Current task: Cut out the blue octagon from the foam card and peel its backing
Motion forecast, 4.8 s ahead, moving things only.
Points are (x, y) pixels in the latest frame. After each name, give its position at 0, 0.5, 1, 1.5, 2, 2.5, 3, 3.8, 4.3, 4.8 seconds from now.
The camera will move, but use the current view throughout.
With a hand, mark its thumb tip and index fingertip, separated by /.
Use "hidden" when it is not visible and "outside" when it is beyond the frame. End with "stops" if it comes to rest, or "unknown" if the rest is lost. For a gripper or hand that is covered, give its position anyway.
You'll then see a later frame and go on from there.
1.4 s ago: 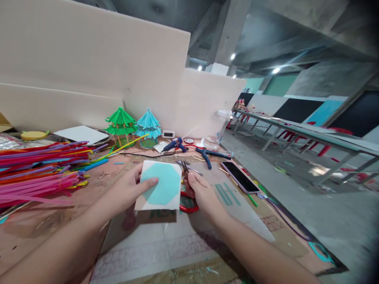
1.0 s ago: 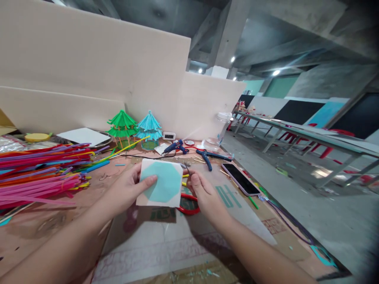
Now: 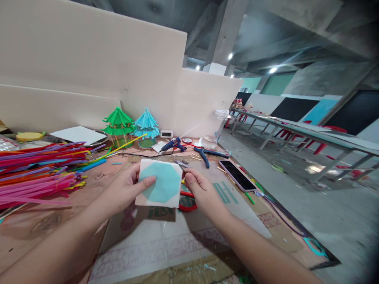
white foam card with blue octagon: (159, 183) (158, 183) (158, 182) (156, 172) (152, 165) (154, 168) (150, 156) (153, 154) (141, 147) (147, 153)
small metal thread snips: (185, 170) (184, 169) (185, 169) (185, 170) (186, 170) (189, 169) (192, 170) (195, 172) stops
large red and yellow scissors: (185, 199) (185, 199) (185, 199) (185, 199) (185, 199) (185, 199) (185, 199) (175, 190) (187, 175) (182, 187)
left hand: (159, 178)/(157, 174) (158, 178)/(158, 170) (159, 177)/(157, 171) (154, 168)/(152, 159) (149, 163)/(149, 156) (150, 167)/(148, 170) (148, 163)/(144, 156) (148, 160)/(145, 151) (142, 155)/(138, 143) (143, 158)/(145, 152)
right hand: (185, 173)/(178, 178) (183, 173)/(177, 174) (185, 170)/(177, 177) (191, 170)/(177, 175) (190, 170)/(178, 176) (191, 165)/(182, 174) (185, 179)/(181, 169) (189, 194)/(174, 176) (189, 173)/(181, 163) (181, 184)/(175, 177)

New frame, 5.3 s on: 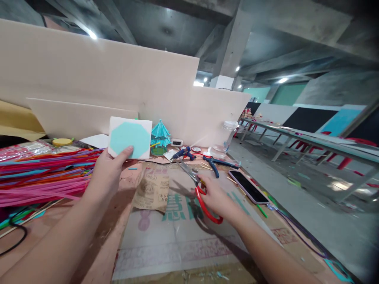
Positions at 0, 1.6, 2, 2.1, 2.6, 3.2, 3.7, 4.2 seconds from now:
white foam card with blue octagon: (130, 139) (146, 142) (147, 146) (149, 146) (150, 151) (153, 152) (155, 152) (163, 160)
brown backing paper sheet: (152, 189) (138, 185) (139, 183) (139, 183) (139, 183) (139, 183) (139, 183) hidden
left hand: (137, 147)/(133, 142) (146, 151)/(143, 144) (149, 154)/(146, 148) (151, 155)/(147, 150) (154, 159)/(149, 153) (156, 162)/(151, 154) (159, 161)/(152, 154) (162, 164)/(158, 164)
right hand: (193, 191)/(194, 177) (142, 162)/(135, 158) (165, 170)/(167, 171) (180, 169)/(182, 170) (200, 168)/(201, 164) (209, 172)/(210, 168) (220, 175)/(222, 176) unknown

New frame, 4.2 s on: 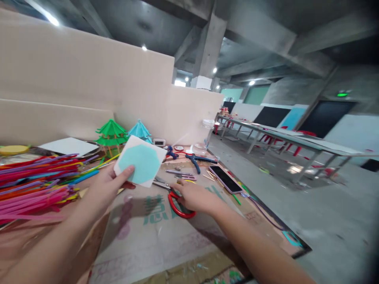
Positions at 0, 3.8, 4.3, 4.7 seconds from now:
white foam card with blue octagon: (140, 162) hidden hidden (125, 156)
large red and yellow scissors: hidden (192, 178) (181, 190) (179, 183)

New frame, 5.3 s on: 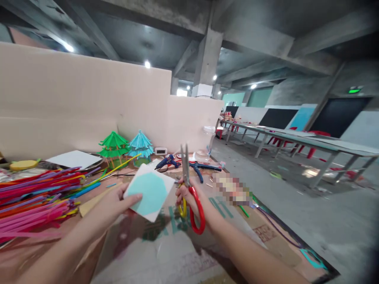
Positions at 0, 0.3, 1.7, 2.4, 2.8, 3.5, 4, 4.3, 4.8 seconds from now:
white foam card with blue octagon: (149, 192) (158, 208) (160, 206) (136, 177) (135, 178) (135, 178) (138, 180) (138, 181) (125, 170)
large red and yellow scissors: (189, 193) (192, 194) (189, 200) (169, 208) (162, 212) (160, 214) (160, 214) (162, 213) (174, 201)
left hand: (146, 192)/(144, 192) (155, 206)/(155, 202) (156, 203)/(156, 199) (127, 176)/(132, 169) (128, 177)/(131, 172) (129, 178)/(130, 175) (130, 178)/(133, 175) (132, 179)/(133, 175) (119, 171)/(120, 168)
right hand: (179, 187)/(179, 185) (175, 193)/(181, 183) (175, 196)/(176, 185) (173, 207)/(171, 198) (168, 215)/(167, 203) (169, 216)/(166, 204) (168, 214)/(166, 206) (168, 212)/(167, 206) (170, 202)/(171, 192)

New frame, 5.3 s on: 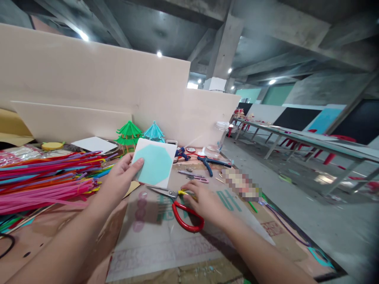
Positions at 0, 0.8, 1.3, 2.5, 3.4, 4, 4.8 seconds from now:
white foam card with blue octagon: (153, 163) (156, 166) (161, 173) (164, 176) (156, 165) (167, 189) (164, 186)
small metal thread snips: (199, 180) (192, 163) (187, 177) (188, 176) (185, 175) (201, 181) (197, 183)
left hand: (148, 159)/(146, 158) (153, 162)/(150, 160) (158, 171)/(155, 165) (161, 173)/(158, 165) (155, 166)/(151, 161) (164, 180)/(163, 176) (164, 178)/(162, 177)
right hand: (186, 194)/(181, 190) (195, 163)/(189, 163) (186, 176)/(179, 181) (187, 176)/(185, 185) (188, 177)/(180, 180) (188, 181)/(195, 193) (184, 179)/(193, 193)

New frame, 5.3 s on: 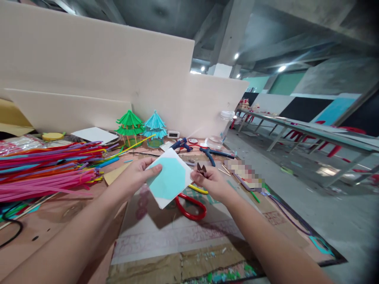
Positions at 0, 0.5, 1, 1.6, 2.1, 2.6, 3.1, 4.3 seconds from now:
white foam card with blue octagon: (169, 177) (151, 157) (166, 167) (168, 171) (170, 175) (171, 171) (166, 171) (165, 173)
small metal thread snips: (202, 171) (229, 219) (194, 163) (193, 163) (195, 165) (201, 167) (192, 172) (190, 166)
left hand: (168, 166)/(166, 169) (146, 150)/(145, 151) (164, 165)/(160, 157) (165, 173)/(164, 163) (167, 176)/(164, 166) (167, 177)/(165, 172) (166, 166)/(164, 162) (167, 167)/(163, 162)
right hand: (189, 173)/(195, 183) (235, 230)/(209, 236) (198, 163)/(189, 165) (196, 167)/(191, 161) (198, 165)/(191, 163) (193, 170)/(191, 165) (185, 173)/(184, 178) (191, 169)/(184, 171)

